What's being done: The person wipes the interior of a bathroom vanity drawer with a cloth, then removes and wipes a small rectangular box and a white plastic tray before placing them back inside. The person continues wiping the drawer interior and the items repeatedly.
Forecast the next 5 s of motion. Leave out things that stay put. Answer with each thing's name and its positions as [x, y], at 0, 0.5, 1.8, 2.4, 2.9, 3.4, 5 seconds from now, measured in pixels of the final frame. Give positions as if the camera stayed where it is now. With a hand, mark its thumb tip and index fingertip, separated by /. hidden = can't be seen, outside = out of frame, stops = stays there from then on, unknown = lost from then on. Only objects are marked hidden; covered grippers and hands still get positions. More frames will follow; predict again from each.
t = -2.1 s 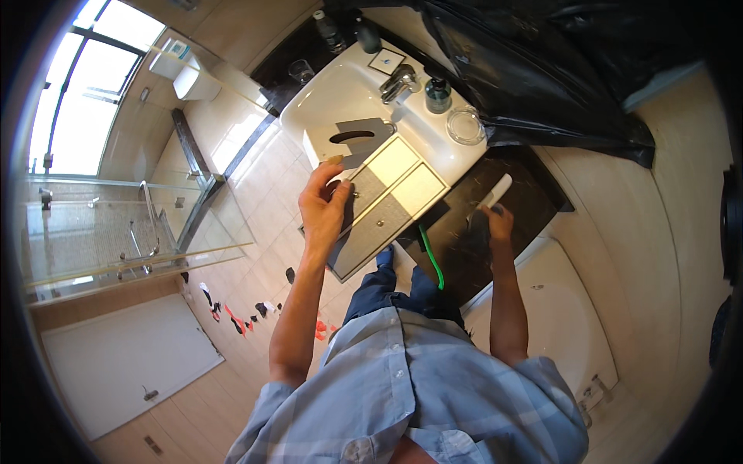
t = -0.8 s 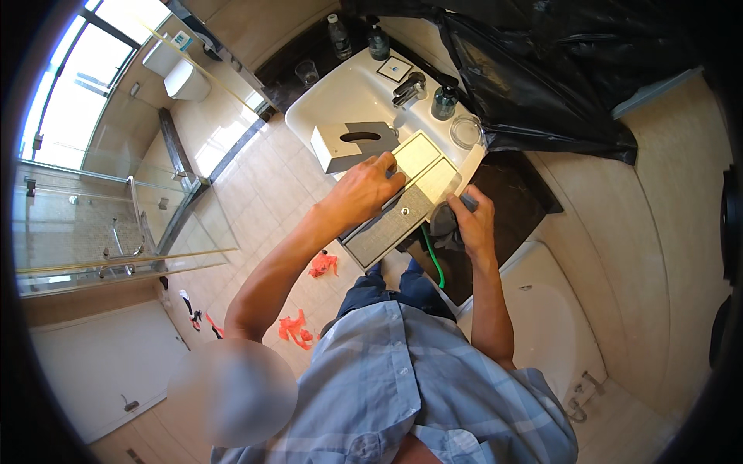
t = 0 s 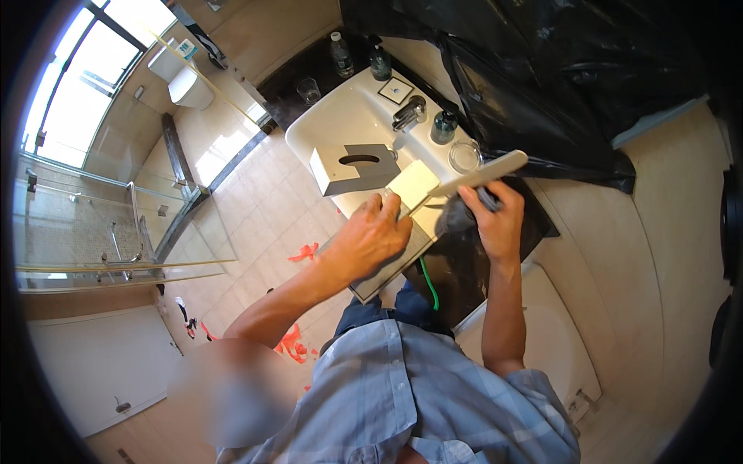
dark grey cleaning cloth: [464, 212] [426, 195] [498, 264] [450, 235] [468, 203] [517, 233] [461, 223]
grey drawer with metal knob: [383, 215] [378, 237] [381, 216] [376, 211] stops
green-handled brush: [428, 281] [428, 281] [428, 281] [428, 281] [428, 281] [441, 291] [413, 266]
long white toiletry packet: [479, 175] [400, 188] hidden hidden hidden hidden hidden
left hand: [389, 235]/[391, 225] [409, 256]/[401, 251] [420, 232]/[422, 215] [468, 241]/[475, 231] [455, 244]/[461, 230] [454, 259]/[456, 247] [417, 285]/[407, 294]
right hand: [460, 188]/[464, 187] [421, 182]/[408, 182] [521, 261]/[517, 255] [437, 237]/[441, 221] [467, 200]/[469, 190] [508, 234]/[516, 222] [440, 233]/[444, 217]

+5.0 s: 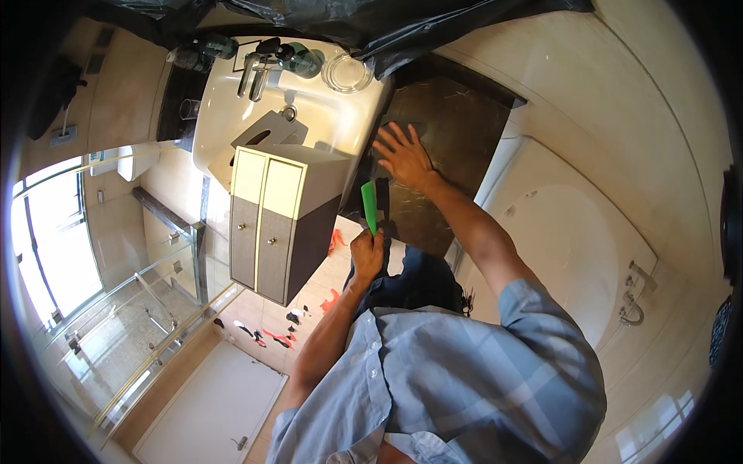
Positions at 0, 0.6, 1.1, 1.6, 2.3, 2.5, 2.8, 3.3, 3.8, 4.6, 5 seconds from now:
dark grey cleaning cloth: [401, 139] [390, 194] [432, 230] [439, 178] [481, 120] [490, 117] [483, 94] [491, 100] [498, 106] [471, 84] [505, 130]
green-handled brush: [370, 211] [364, 227] [385, 236] [392, 213] [417, 190] [425, 185] [425, 169] [397, 167] [411, 176] [371, 198] [375, 184]
left hand: [379, 232]/[376, 244] [369, 246]/[366, 252] [380, 256]/[373, 258] [390, 231]/[385, 237] [413, 214]/[410, 223] [419, 209]/[416, 220] [422, 196]/[420, 208] [399, 192]/[398, 204] [409, 201]/[409, 213] [380, 217]/[373, 226] [388, 200]/[378, 208]
right hand: [381, 162]/[376, 142] [369, 223]/[369, 199] [413, 236]/[432, 221] [422, 176]/[436, 156] [469, 123]/[475, 108] [495, 120]/[502, 118] [502, 82]/[497, 75] [400, 22]/[387, 11] [508, 86]/[512, 82] [481, 76]/[476, 69] [516, 135]/[512, 123]

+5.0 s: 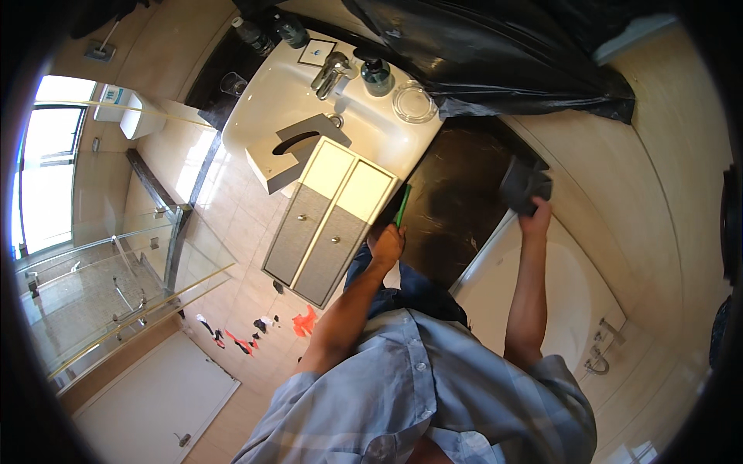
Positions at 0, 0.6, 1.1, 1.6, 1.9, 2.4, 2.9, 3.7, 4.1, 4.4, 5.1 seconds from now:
dark grey cleaning cloth: [525, 187] [391, 139] [401, 148] [535, 248] [507, 273] [500, 239] [511, 242] [491, 231] [483, 237] [482, 242] [494, 244]
grey and cream organizer box: [331, 220] [336, 221] [337, 224] [453, 234] [485, 218] [484, 186] [493, 184] [491, 173] [489, 175] [492, 180] [502, 178]
grey drawer with metal knob: [305, 212] [309, 214] [313, 218] [456, 308] [474, 264] [468, 226] [472, 220] [465, 210] [468, 215] [469, 215] [476, 213]
left hand: [406, 227]/[392, 232] [359, 275]/[363, 266] [306, 224]/[328, 221] [366, 200]/[377, 206] [452, 160]/[438, 155] [459, 132]/[442, 122] [462, 123]/[449, 117] [453, 140]/[434, 136] [460, 148]/[441, 138] [468, 149]/[452, 141] [478, 154]/[461, 139]
right hand: [534, 193]/[532, 182] [382, 146]/[399, 144] [390, 159]/[409, 176] [529, 250]/[524, 242] [508, 271]/[506, 257] [491, 236]/[494, 228] [510, 247]/[513, 249] [494, 220]/[485, 229] [488, 225]/[485, 229] [488, 230]/[484, 234] [500, 231]/[500, 231]

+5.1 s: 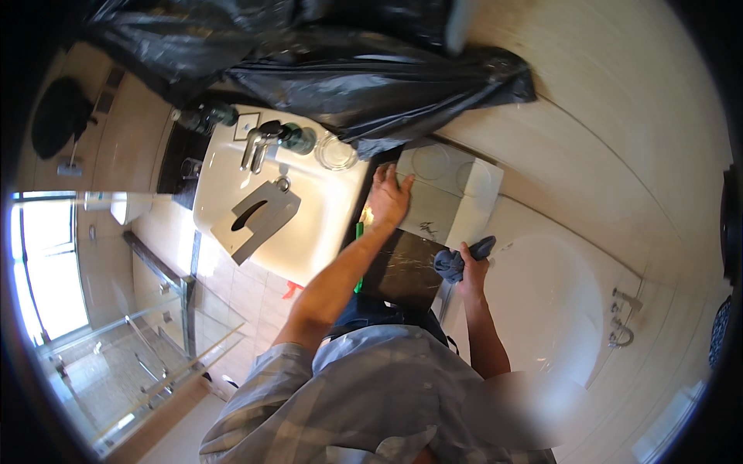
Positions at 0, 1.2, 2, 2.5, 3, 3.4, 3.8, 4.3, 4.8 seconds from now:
dark grey cleaning cloth: [460, 259] [507, 239] [446, 209] [446, 208] [447, 218] [492, 282] [469, 283] [363, 229] [364, 280]
grey drawer with metal knob: [425, 238] [420, 230] [421, 231] [411, 254] [415, 257] [420, 259] stops
left hand: [413, 179]/[395, 168] [412, 244]/[412, 238] [419, 238]/[424, 242] [402, 291]/[405, 296] [404, 299]/[408, 298] [380, 295]/[382, 291] [369, 288]/[368, 271] [365, 267]/[387, 266] [358, 272]/[384, 265]
right hand: [463, 245]/[463, 244] [492, 243]/[513, 233] [439, 228]/[438, 202] [439, 228]/[438, 202] [455, 223]/[459, 208] [493, 279]/[500, 276] [468, 281]/[476, 280] [376, 243]/[372, 229] [368, 287]/[377, 277]

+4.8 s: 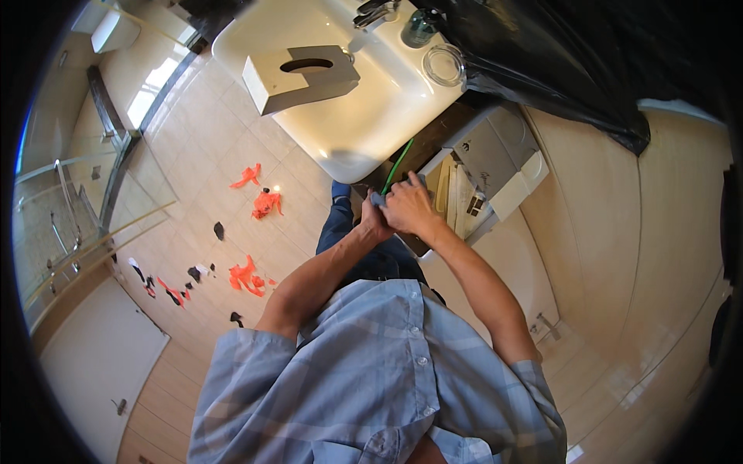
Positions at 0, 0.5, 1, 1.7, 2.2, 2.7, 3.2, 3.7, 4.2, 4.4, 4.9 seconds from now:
dark grey cleaning cloth: [383, 197] [402, 167] [395, 207] [420, 246] [427, 266] [441, 260] [478, 220] [440, 251] [512, 243] [534, 208] [542, 179]
grey drawer with metal knob: [439, 203] [439, 210] [441, 201] [438, 210] [432, 204] [428, 197] [429, 196] [407, 221] [471, 199] [490, 168] [484, 165]
long white toiletry packet: [457, 203] [457, 203] [457, 203] [457, 203] [457, 203] [457, 203] [457, 203] [425, 228] [496, 212] [516, 181] [521, 177]
left hand: [370, 186]/[400, 191] [371, 181]/[403, 193] [376, 172]/[397, 188] [417, 193]/[405, 185] [399, 193]/[394, 192] [397, 188]/[391, 188] [393, 187]/[385, 190] [370, 196]/[367, 188] [440, 169]/[430, 163] [472, 142]/[453, 136] [458, 141]/[454, 128]
right hand: [387, 206]/[396, 200] [410, 174]/[417, 172] [390, 233]/[391, 227] [420, 267]/[422, 263] [433, 258]/[430, 256] [442, 253]/[440, 251] [483, 223]/[479, 221] [448, 241]/[446, 243] [508, 239]/[509, 239] [531, 210]/[536, 207] [524, 149]/[526, 150]

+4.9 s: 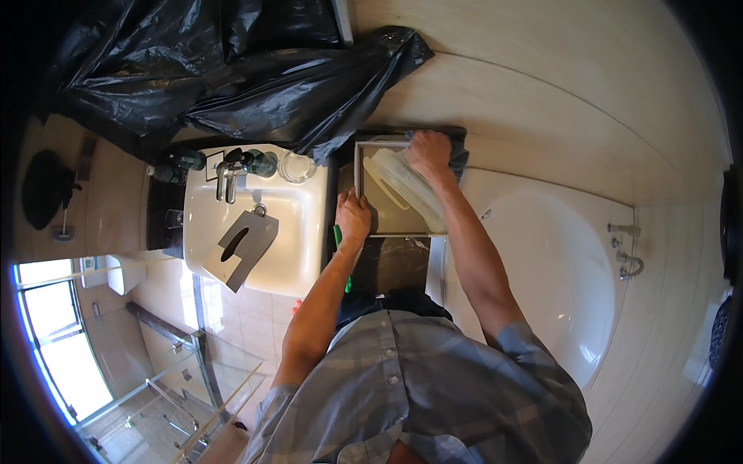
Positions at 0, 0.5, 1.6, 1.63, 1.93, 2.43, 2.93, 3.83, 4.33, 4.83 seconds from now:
dark grey cleaning cloth: [453, 148] [402, 135] [464, 234] [467, 236] [434, 125] [361, 134] [354, 174] [419, 219] [461, 194] [449, 177]
left hand: [362, 198]/[353, 191] [359, 197]/[352, 191] [363, 196]/[357, 189] [363, 197]/[357, 190] [365, 196]/[358, 186] [366, 197]/[359, 188] [341, 199]/[333, 191] [365, 190]/[353, 181] [363, 191]/[353, 180] [360, 194]/[351, 182]
right hand: [412, 147]/[416, 145] [368, 148]/[372, 145] [469, 221]/[470, 224] [471, 223]/[471, 227] [439, 127]/[440, 121] [351, 139]/[349, 136] [365, 200]/[352, 191] [434, 243]/[428, 228] [461, 221]/[467, 206] [452, 188]/[456, 180]

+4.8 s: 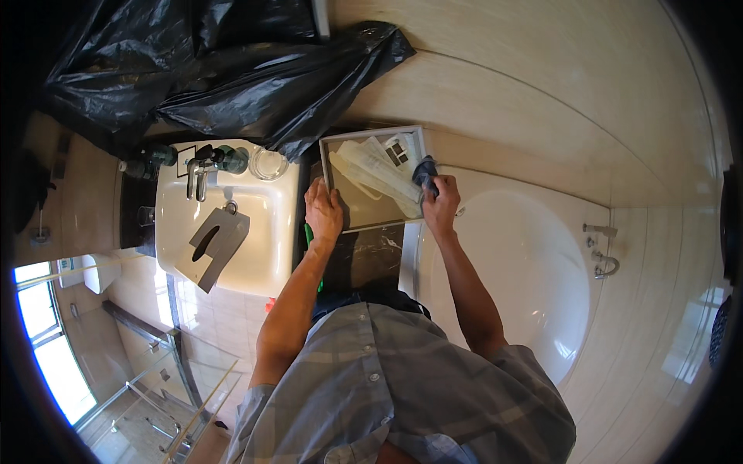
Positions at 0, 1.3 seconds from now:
dark grey cleaning cloth: [425, 176] [377, 162]
right hand: [427, 188]/[432, 180] [351, 178]/[348, 172]

